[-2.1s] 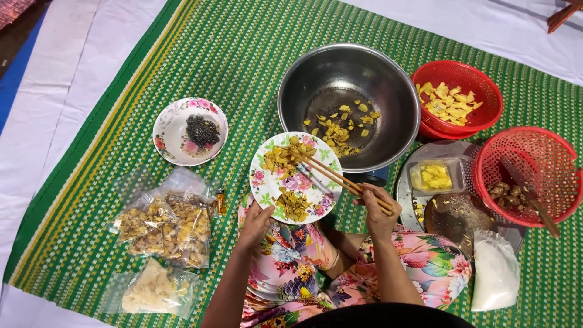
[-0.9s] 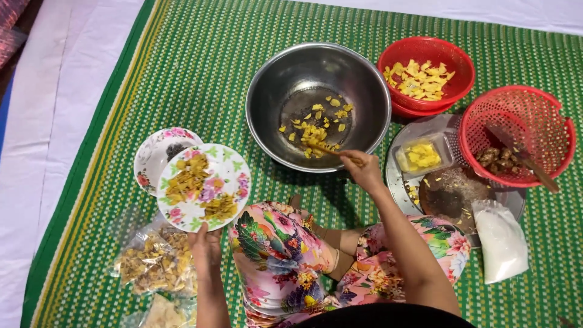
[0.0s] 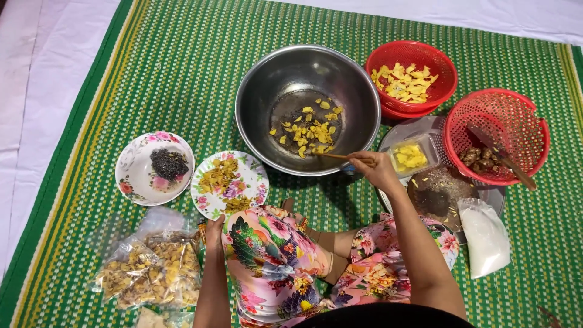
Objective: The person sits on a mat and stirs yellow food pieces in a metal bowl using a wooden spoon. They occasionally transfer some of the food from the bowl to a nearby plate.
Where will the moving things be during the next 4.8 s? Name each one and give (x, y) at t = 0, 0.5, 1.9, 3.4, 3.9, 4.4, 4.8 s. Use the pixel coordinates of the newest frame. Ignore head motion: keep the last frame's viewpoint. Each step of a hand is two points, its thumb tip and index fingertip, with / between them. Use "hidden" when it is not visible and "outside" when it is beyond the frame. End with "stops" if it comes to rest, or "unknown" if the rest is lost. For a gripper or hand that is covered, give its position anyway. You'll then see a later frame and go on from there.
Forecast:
wooden chopsticks: (344, 158) (344, 154) (357, 153) (324, 164) (343, 159) (342, 138) (333, 154)
left hand: (221, 212)/(214, 205) (224, 210)/(216, 210) (276, 214)/(270, 212) (315, 245)/(317, 223) (307, 250)/(323, 227) (313, 252)/(323, 226) (316, 252)/(323, 227)
right hand: (354, 161)/(350, 156) (350, 162)/(348, 157) (354, 166)/(351, 161) (337, 174)/(332, 167) (350, 169)/(345, 163) (349, 149)/(345, 140) (340, 164)/(335, 155)

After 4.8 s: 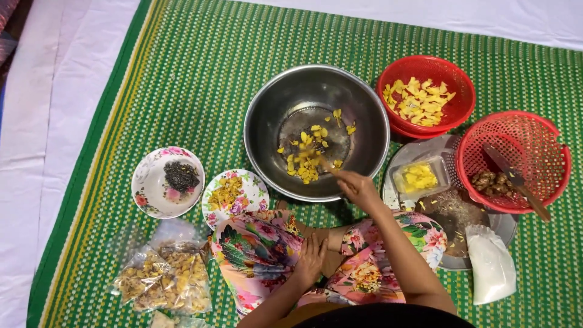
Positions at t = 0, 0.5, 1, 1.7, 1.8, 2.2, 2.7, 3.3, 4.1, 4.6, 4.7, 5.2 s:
wooden chopsticks: (333, 171) (348, 152) (321, 183) (335, 181) (330, 188) (352, 161) (345, 173) (348, 167) (347, 169) (343, 159) (337, 169) (338, 186)
right hand: (340, 181)/(335, 173) (351, 162)/(347, 154) (334, 192)/(328, 184) (344, 189)/(339, 181) (346, 194)/(340, 187) (356, 174)/(353, 165) (347, 182)/(341, 172) (354, 185)/(350, 176) (350, 177)/(347, 170) (349, 176)/(346, 166) (343, 180)/(339, 170) (353, 189)/(348, 184)

